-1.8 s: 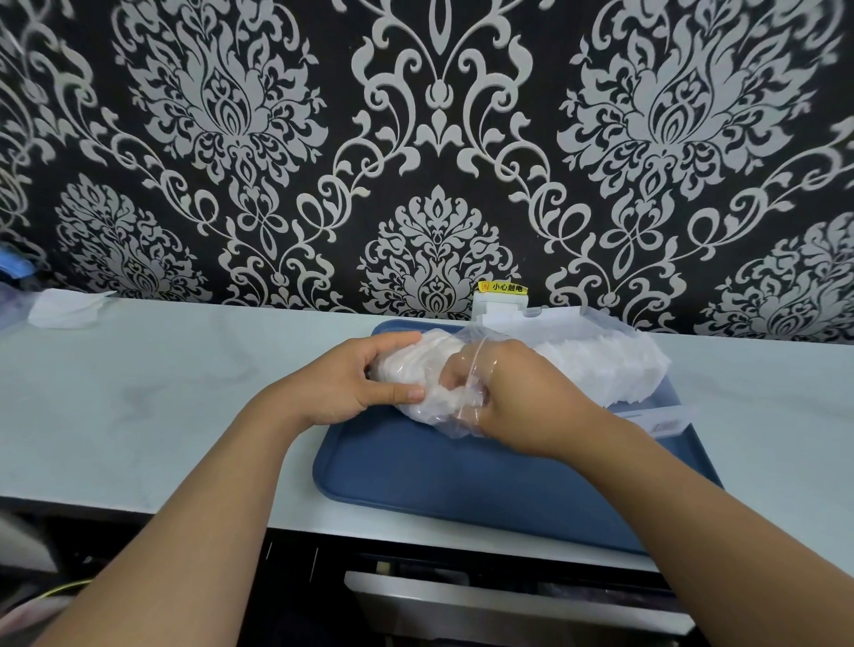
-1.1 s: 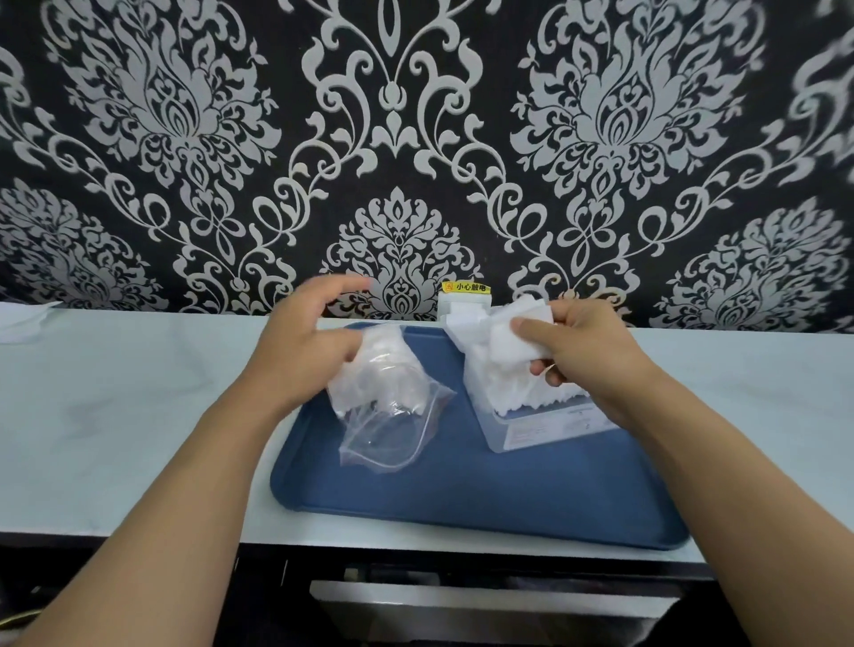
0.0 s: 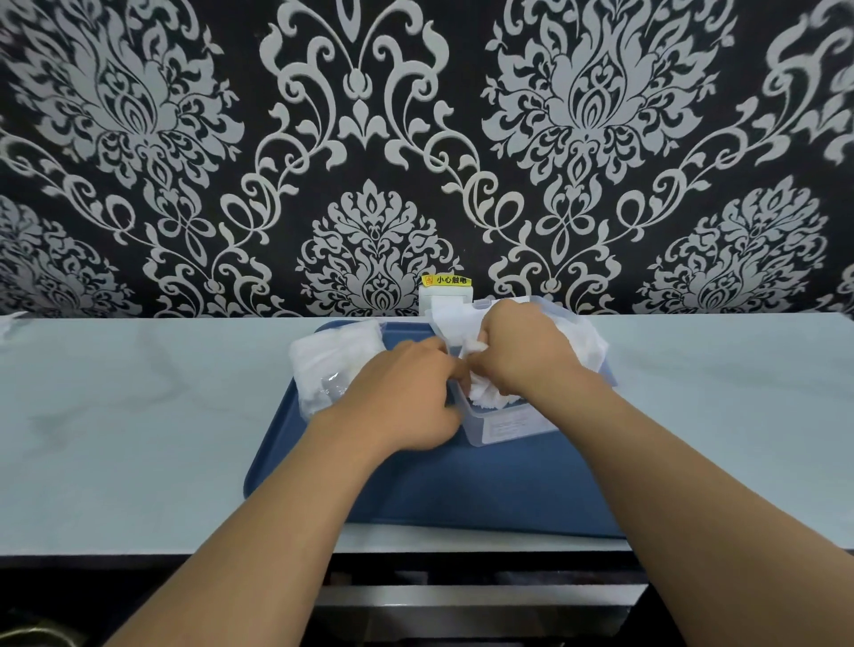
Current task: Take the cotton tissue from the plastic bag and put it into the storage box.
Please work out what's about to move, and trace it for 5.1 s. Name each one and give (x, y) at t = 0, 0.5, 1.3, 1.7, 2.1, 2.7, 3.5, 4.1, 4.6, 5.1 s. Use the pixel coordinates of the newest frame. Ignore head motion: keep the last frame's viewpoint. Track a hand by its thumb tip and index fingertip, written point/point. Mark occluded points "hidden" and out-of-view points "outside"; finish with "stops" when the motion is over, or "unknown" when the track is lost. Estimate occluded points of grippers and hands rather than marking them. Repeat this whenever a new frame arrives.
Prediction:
stack of white cotton tissues: (470, 347) (471, 360) (466, 349) (466, 348) (474, 364) (479, 363) (476, 368) (472, 364) (468, 351) hidden
left hand: (451, 403)/(472, 388) (443, 390)/(469, 385) (472, 375)/(448, 343) (453, 342)/(449, 328) (454, 348)/(445, 330) (454, 342)/(450, 339) (456, 362)/(458, 346) (459, 366)/(471, 330) (452, 368)/(455, 343) (359, 317)/(362, 298)
right hand: (480, 360)/(491, 352) (467, 366)/(494, 374) (458, 361)/(445, 316) (456, 350)/(443, 324) (480, 359)/(474, 344) (472, 365)/(460, 354) (476, 385)/(463, 355) (474, 381)/(447, 358) (482, 379)/(471, 395) (398, 391)/(376, 413)

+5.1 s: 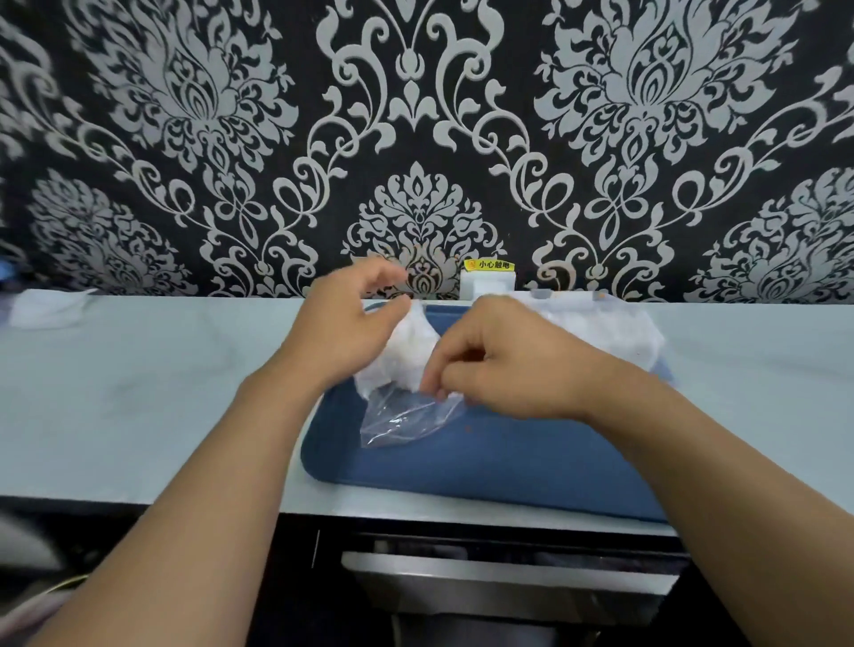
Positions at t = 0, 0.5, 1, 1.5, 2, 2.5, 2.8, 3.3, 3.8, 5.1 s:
clear plastic zip bag: (402, 380) (416, 362) (415, 364) (406, 355) (402, 349) stops
translucent storage box: (607, 347) (607, 347) (607, 347) (607, 347) (607, 347) (607, 347) (607, 347) (625, 368) (621, 364) (593, 367)
stack of white cotton tissues: hidden hidden (436, 365) (429, 356) (527, 285) (558, 279) (560, 273) (665, 331) (647, 342) (637, 341)
left hand: (409, 294)/(411, 276) (399, 319)/(390, 322) (396, 344)/(408, 334) (390, 354)/(383, 328) (516, 262)/(487, 230) (544, 258)/(565, 247) (535, 234)/(533, 236) (613, 373)/(581, 361) (624, 401)/(593, 369) (576, 355)/(583, 356)
right hand: (450, 365)/(429, 386) (451, 378)/(429, 369) (455, 367)/(439, 336) (431, 354)/(439, 348) (520, 273)/(513, 267) (566, 222)/(541, 254) (550, 249)/(536, 261) (646, 324)/(688, 330) (617, 373)/(664, 344) (628, 371)/(628, 344)

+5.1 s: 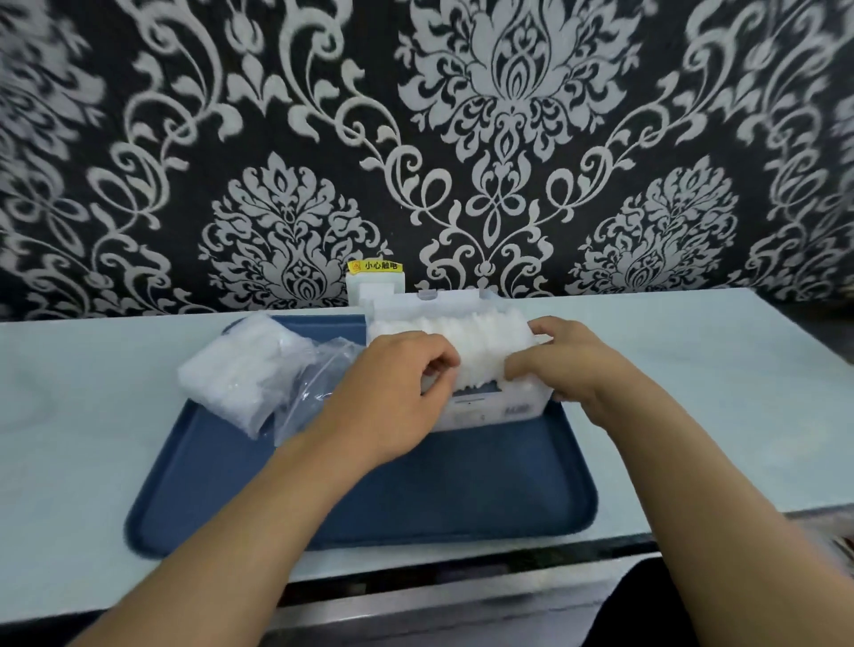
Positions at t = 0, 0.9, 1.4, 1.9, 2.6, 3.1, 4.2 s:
clear plastic zip bag: (271, 379) (283, 380) (293, 386) (292, 400) (273, 406) (286, 370) (272, 374)
translucent storage box: (470, 379) (453, 382) stops
stack of white cotton tissues: hidden hidden hidden (253, 423) (259, 438) (341, 328) (460, 283)
left hand: (452, 368)/(461, 368) (239, 323)/(236, 368) (231, 341)/(228, 380) (241, 341)/(224, 386) (236, 417)/(258, 350) (233, 372)/(206, 318) (447, 272)/(442, 221)
right hand: (508, 376)/(508, 347) (314, 408)/(291, 421) (287, 406)/(257, 377) (238, 440)/(259, 399) (244, 462)/(242, 417) (331, 310)/(320, 319) (461, 241)/(452, 254)

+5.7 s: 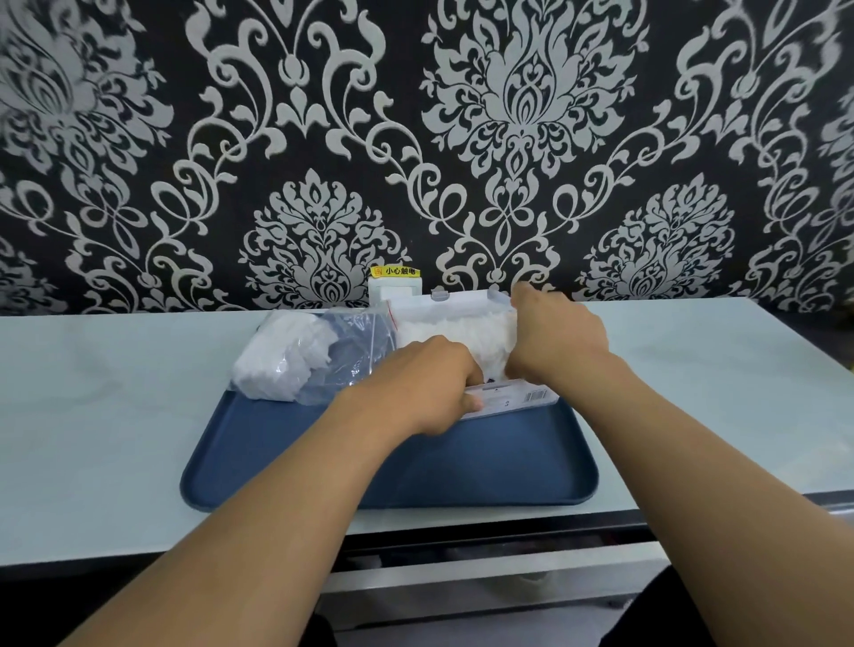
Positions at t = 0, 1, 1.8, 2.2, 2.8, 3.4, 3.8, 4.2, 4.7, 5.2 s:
clear plastic zip bag: (315, 355) (304, 375) (306, 354) (327, 361) (312, 367) (311, 377) (305, 388) (301, 387) (297, 391) (313, 372)
stack of white cotton tissues: hidden hidden hidden hidden hidden (331, 384) (321, 399) (320, 396) (330, 405) (409, 310)
stack of white cotton tissues: hidden hidden hidden hidden hidden (272, 405) (265, 417) (255, 417) (254, 409) (262, 391)
left hand: (480, 397)/(456, 405) (279, 370)/(273, 359) (273, 348)/(281, 359) (296, 348)/(276, 361) (282, 358)/(267, 362) (285, 371)/(300, 373) (278, 388)/(301, 384) (279, 393)/(294, 389) (276, 387)/(303, 370) (281, 362)/(281, 318)
right hand: (521, 361)/(517, 305) (352, 370)/(326, 371) (318, 354)/(288, 315) (335, 340)/(311, 316) (314, 382)/(276, 350) (370, 372)/(331, 369) (335, 378)/(276, 379) (336, 392)/(274, 354) (354, 426)/(297, 387) (377, 326)/(385, 288)

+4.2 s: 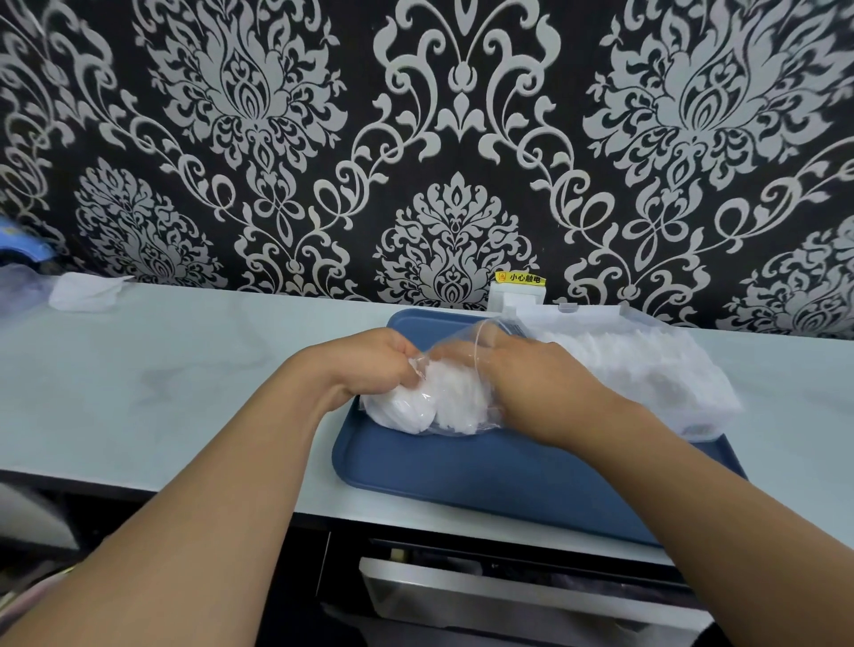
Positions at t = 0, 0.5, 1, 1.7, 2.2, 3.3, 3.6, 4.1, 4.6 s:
clear plastic zip bag: (440, 383) (440, 386) (453, 370) (460, 366) (460, 366) (460, 366) (460, 366) (468, 352) (564, 309)
translucent storage box: (643, 380) (643, 380) (643, 380) (643, 380) (643, 380) (653, 399) (668, 396) stops
stack of white cotton tissues: (460, 395) (471, 405) (578, 322) (666, 348) (663, 353) (649, 353) hidden hidden hidden
stack of white cotton tissues: (398, 406) (401, 398) (404, 382) (408, 368) (408, 368) (408, 368) (408, 368) (446, 337) (523, 296)
left hand: (415, 385)/(428, 384) (415, 380)/(442, 367) (419, 356)/(418, 313) (701, 299)/(683, 292) (625, 285)/(619, 301) (601, 369)/(630, 382) (439, 288)/(400, 274) (446, 300)/(437, 327) (489, 234)/(490, 265)
right hand: (474, 393)/(423, 348) (489, 430)/(443, 383) (545, 334)/(549, 296) (739, 241)/(651, 297) (651, 343)/(658, 347) (606, 362)/(658, 294) (547, 381)/(518, 389) (447, 376)/(429, 311) (494, 294)/(492, 279)

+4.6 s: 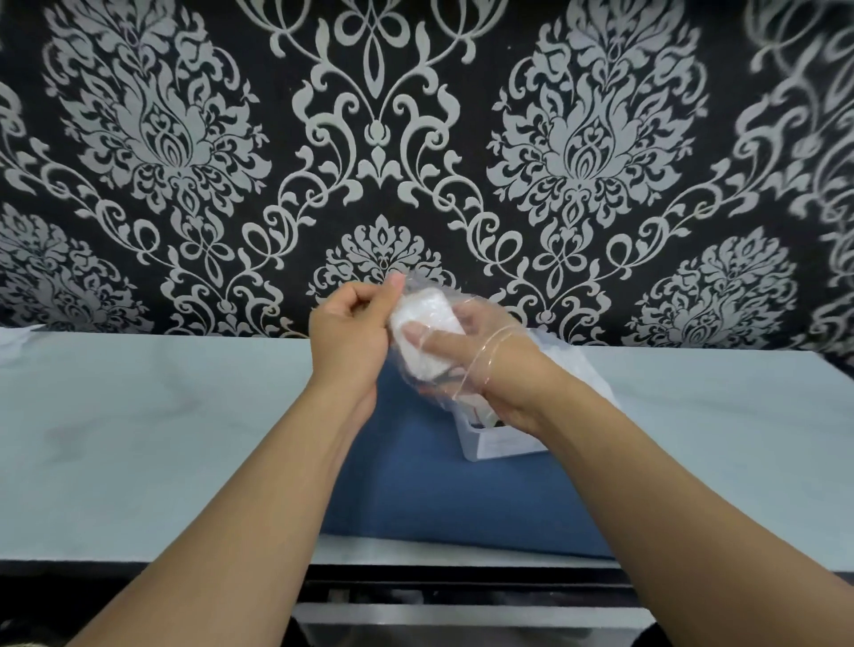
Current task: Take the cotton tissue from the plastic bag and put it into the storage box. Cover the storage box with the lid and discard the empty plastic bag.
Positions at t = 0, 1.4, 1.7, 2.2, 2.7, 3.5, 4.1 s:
clear plastic zip bag: (444, 347) (378, 398) stops
translucent storage box: (524, 420) (524, 420) (552, 427) (538, 417) (528, 410) stops
hinged plastic box lid: (512, 341) (512, 341) (512, 341) (512, 341) (512, 341) (509, 310) (507, 375)
stack of white cotton tissues: (427, 332) (493, 368) hidden hidden hidden hidden hidden
left hand: (400, 275)/(399, 305) (489, 388)/(499, 354) (489, 421)/(490, 400) (459, 398)/(468, 371) (531, 382)/(507, 340) (405, 298)/(432, 306) (495, 377)/(492, 345)
right hand: (402, 331)/(405, 317) (488, 396)/(502, 358) (500, 404)/(516, 384) (480, 413)/(471, 358) (531, 368)/(533, 341) (588, 362)/(567, 339) (517, 409)/(501, 359)

